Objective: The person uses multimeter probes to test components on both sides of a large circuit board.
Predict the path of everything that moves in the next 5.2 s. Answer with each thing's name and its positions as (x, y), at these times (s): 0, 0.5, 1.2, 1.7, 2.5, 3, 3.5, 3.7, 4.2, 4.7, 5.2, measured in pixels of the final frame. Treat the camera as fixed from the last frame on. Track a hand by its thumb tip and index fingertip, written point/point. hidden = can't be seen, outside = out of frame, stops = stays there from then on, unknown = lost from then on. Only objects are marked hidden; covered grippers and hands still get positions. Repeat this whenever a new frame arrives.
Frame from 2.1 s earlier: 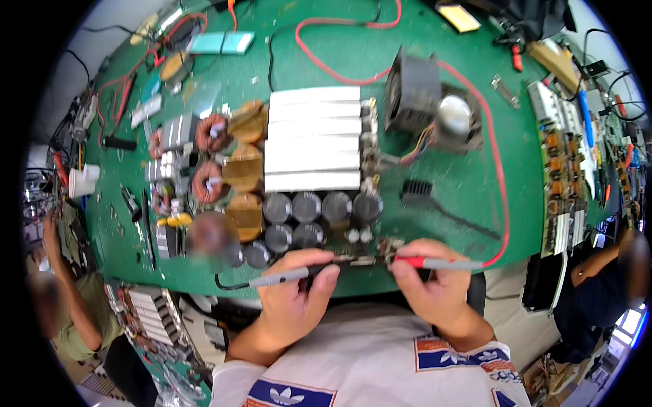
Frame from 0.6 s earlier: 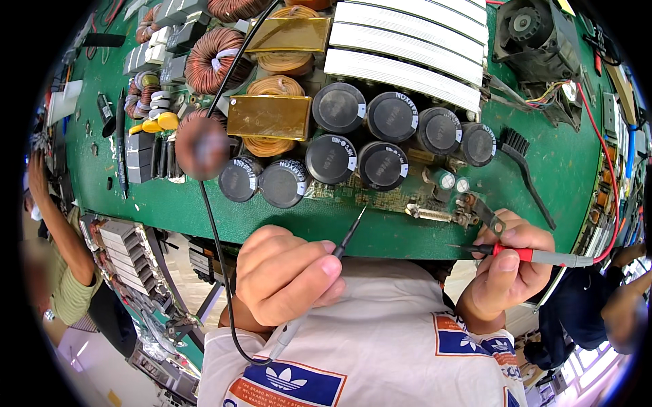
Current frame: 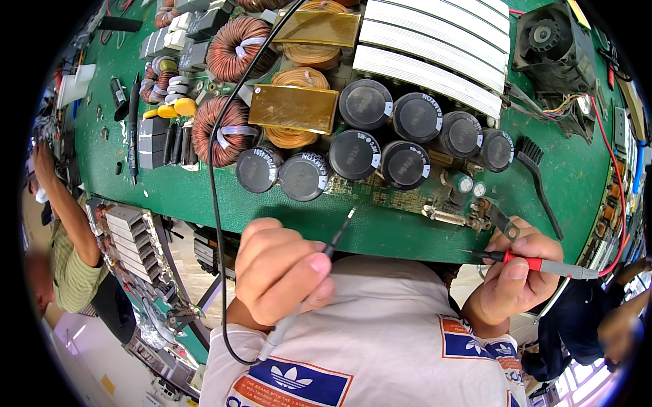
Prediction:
black and grey multimeter probe: (314, 273) (306, 267) (307, 269) (296, 283) (283, 283) (279, 282) (283, 280) (297, 273) (320, 268) (335, 269) (355, 275)
red and grey multimeter probe: (536, 264) (532, 264) (532, 266) (532, 269) (533, 264) (531, 267) (532, 271) (533, 271) (530, 274) stops
large circuit board with coils and heatsinks: (326, 76) (324, 78) (326, 80) (324, 80) (328, 73) (330, 76) (328, 77) (327, 77) (321, 79) (318, 79) (314, 82)
left hand: (333, 276)/(320, 259) (327, 271)/(312, 249) (338, 267)/(318, 250) (330, 273)/(313, 237) (320, 285)/(302, 242) (310, 275)/(287, 234) (317, 262)/(294, 241) (328, 255)/(309, 235) (343, 255)/(329, 229) (354, 260)/(347, 247) (373, 271)/(369, 264)
right hand: (510, 266)/(521, 240) (507, 266)/(517, 239) (501, 269)/(518, 244) (498, 271)/(519, 245) (504, 261)/(518, 242) (508, 266)/(519, 243) (504, 275)/(520, 248) (500, 276)/(519, 248) (487, 279)/(514, 252) (482, 284)/(512, 253) (482, 283)/(510, 254)

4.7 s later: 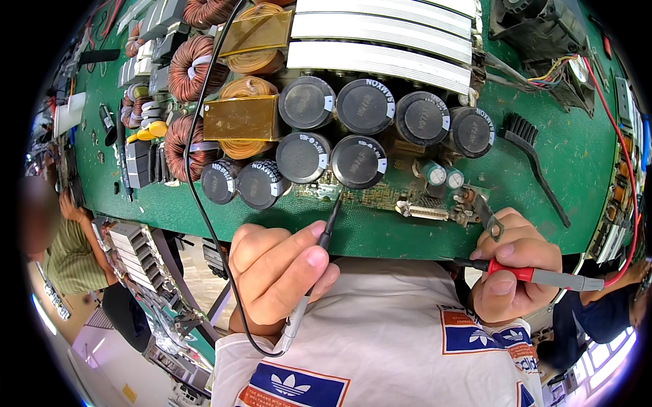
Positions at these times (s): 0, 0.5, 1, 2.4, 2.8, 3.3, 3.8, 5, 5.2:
black and grey multimeter probe: (314, 273) (334, 278) (338, 280) (335, 282) (319, 318) (495, 257) (505, 283) (512, 284) (495, 286)
red and grey multimeter probe: (528, 275) (525, 277) (524, 276) (533, 273) (510, 278) (518, 215) (533, 250) (529, 261) (514, 264)
left hand: (337, 261)/(320, 252) (357, 273)/(346, 267) (361, 275)/(353, 265) (362, 292)/(344, 269) (386, 327)/(393, 298) (511, 291)/(505, 258) (506, 343)/(497, 315) (516, 345)/(488, 318) (501, 347)/(480, 317)
right hand: (471, 285)/(505, 249) (471, 284)/(504, 251) (468, 281)/(503, 251) (497, 286)/(508, 251) (518, 318)/(477, 274) (481, 275)/(491, 268) (481, 261)/(480, 257) (617, 290)/(615, 285) (605, 282)/(604, 277)

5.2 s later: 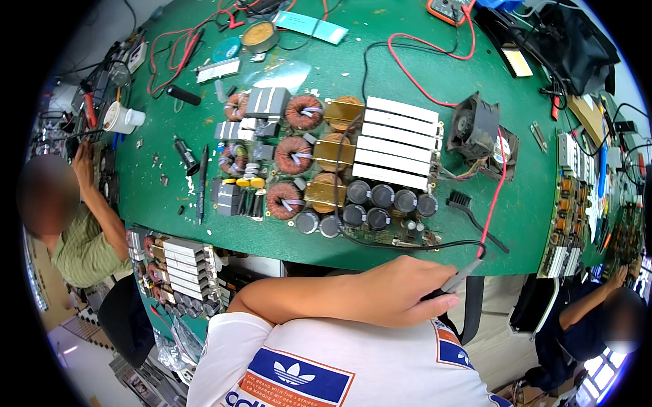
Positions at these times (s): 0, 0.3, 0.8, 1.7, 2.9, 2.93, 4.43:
black and grey multimeter probe: (450, 284) (451, 290) (462, 281) hidden (276, 39) stops
red and grey multimeter probe: (464, 274) (458, 288) (467, 280) hidden (286, 52) stops
black cleaning brush: (476, 222) (476, 222) (476, 222) (476, 222) (499, 227) (510, 224) (533, 173)
left hand: (454, 305)/(440, 294) (439, 312)/(436, 291) (431, 305)/(434, 285) outside (226, 161)/(214, 145) (227, 163)/(215, 146) (260, 244)/(239, 227)
right hand: (570, 296)/(570, 293) (543, 286)/(543, 284) (486, 272)/(488, 270) (450, 289)/(445, 283) (506, 243)/(510, 235) (514, 239)/(519, 232) (438, 224)/(423, 196)

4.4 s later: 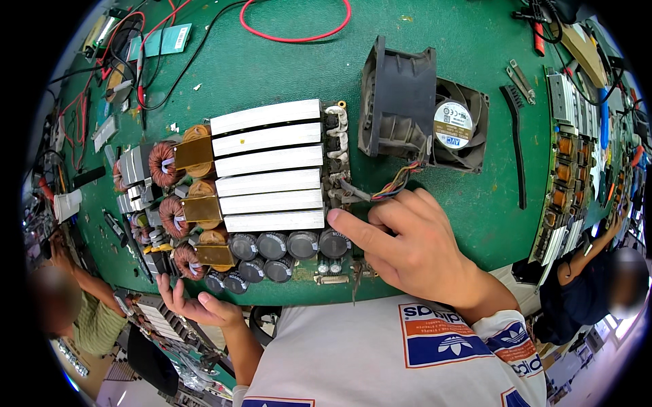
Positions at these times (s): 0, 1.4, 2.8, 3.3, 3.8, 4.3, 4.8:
large circuit board with coils and heatsinks: (224, 203) (224, 208) (210, 208) stops
left hand: (199, 294)/(178, 282) (205, 295)/(181, 282) (220, 288)/(213, 279) (215, 280)/(196, 280) (217, 280)/(199, 277) (216, 278)/(191, 268) (220, 279)/(193, 266)
right hand: (373, 242)/(339, 219) (381, 240)/(357, 215) (328, 212)/(322, 204) (330, 207)/(326, 200) (335, 207)/(330, 202) (335, 207)/(332, 201) (340, 202)/(338, 199)

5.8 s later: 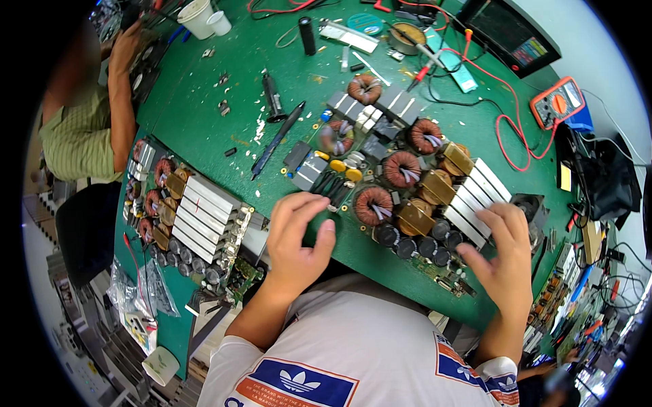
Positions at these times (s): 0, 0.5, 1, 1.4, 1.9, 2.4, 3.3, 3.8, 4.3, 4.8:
black and grey multimeter probe: (426, 52) (426, 52) (426, 52) (426, 52) (426, 52) (416, 46) (446, 270) (304, 202) (352, 224) (368, 218)
red and grey multimeter probe: (425, 70) (425, 70) (425, 70) (425, 70) (425, 70) (417, 63) (481, 260) (482, 281) (456, 276) (441, 279)
large circuit board with coils and heatsinks: (418, 185) (417, 183) (426, 189) (460, 211) stops
left hand: (328, 223)/(323, 201) (313, 181)/(297, 159) (327, 196)/(310, 177) (366, 242)/(352, 222) (419, 68)/(435, 46) (414, 62)/(400, 56) (456, 285)/(453, 267) (269, 171)/(309, 146) (354, 220)/(359, 208) (387, 221)/(373, 208)
right hand: (467, 248)/(483, 218) (446, 228)/(452, 191) (451, 222)/(455, 197) (490, 249)/(494, 221) (491, 348)/(508, 318) (461, 367)/(470, 347) (467, 280)/(473, 250) (490, 286)/(475, 278) (438, 274)/(442, 264) (418, 271)/(426, 263)

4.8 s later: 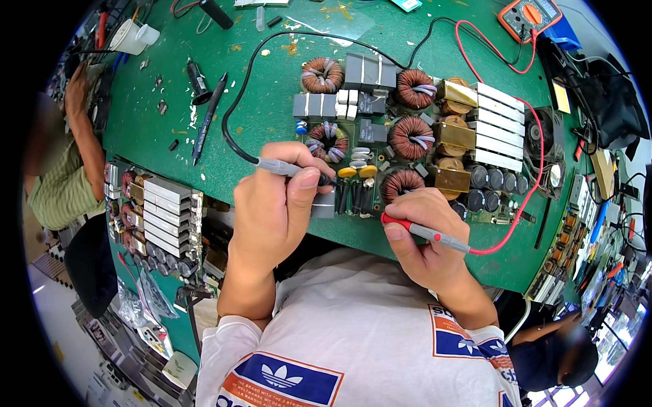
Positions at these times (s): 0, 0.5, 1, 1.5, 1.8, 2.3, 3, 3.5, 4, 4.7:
black and grey multimeter probe: (291, 171) (299, 173) (278, 171) (274, 172) (274, 172) (288, 165) (314, 165) (317, 161) (319, 162) (316, 151)
red and grey multimeter probe: (420, 231) (436, 234) (559, 55) (520, 14) (515, 17) (614, 151) (420, 240) (418, 237) (416, 239) (393, 257)
left hand: (311, 169)/(305, 159) (315, 164)/(313, 163) (270, 163)/(283, 159) (259, 165)/(276, 162) (261, 163)/(278, 161) (293, 166)/(301, 153) (339, 166)/(328, 163) (340, 164)/(328, 153) (341, 162)/(330, 159) (340, 155)/(328, 151)
right hand: (382, 226)/(391, 214) (409, 227)/(416, 221) (563, 56)/(568, 56) (528, 21)/(529, 15) (532, 28)/(527, 16) (628, 111)/(594, 154) (383, 233)/(389, 220) (383, 228)/(392, 215) (381, 230)/(389, 220) (366, 240)/(371, 231)

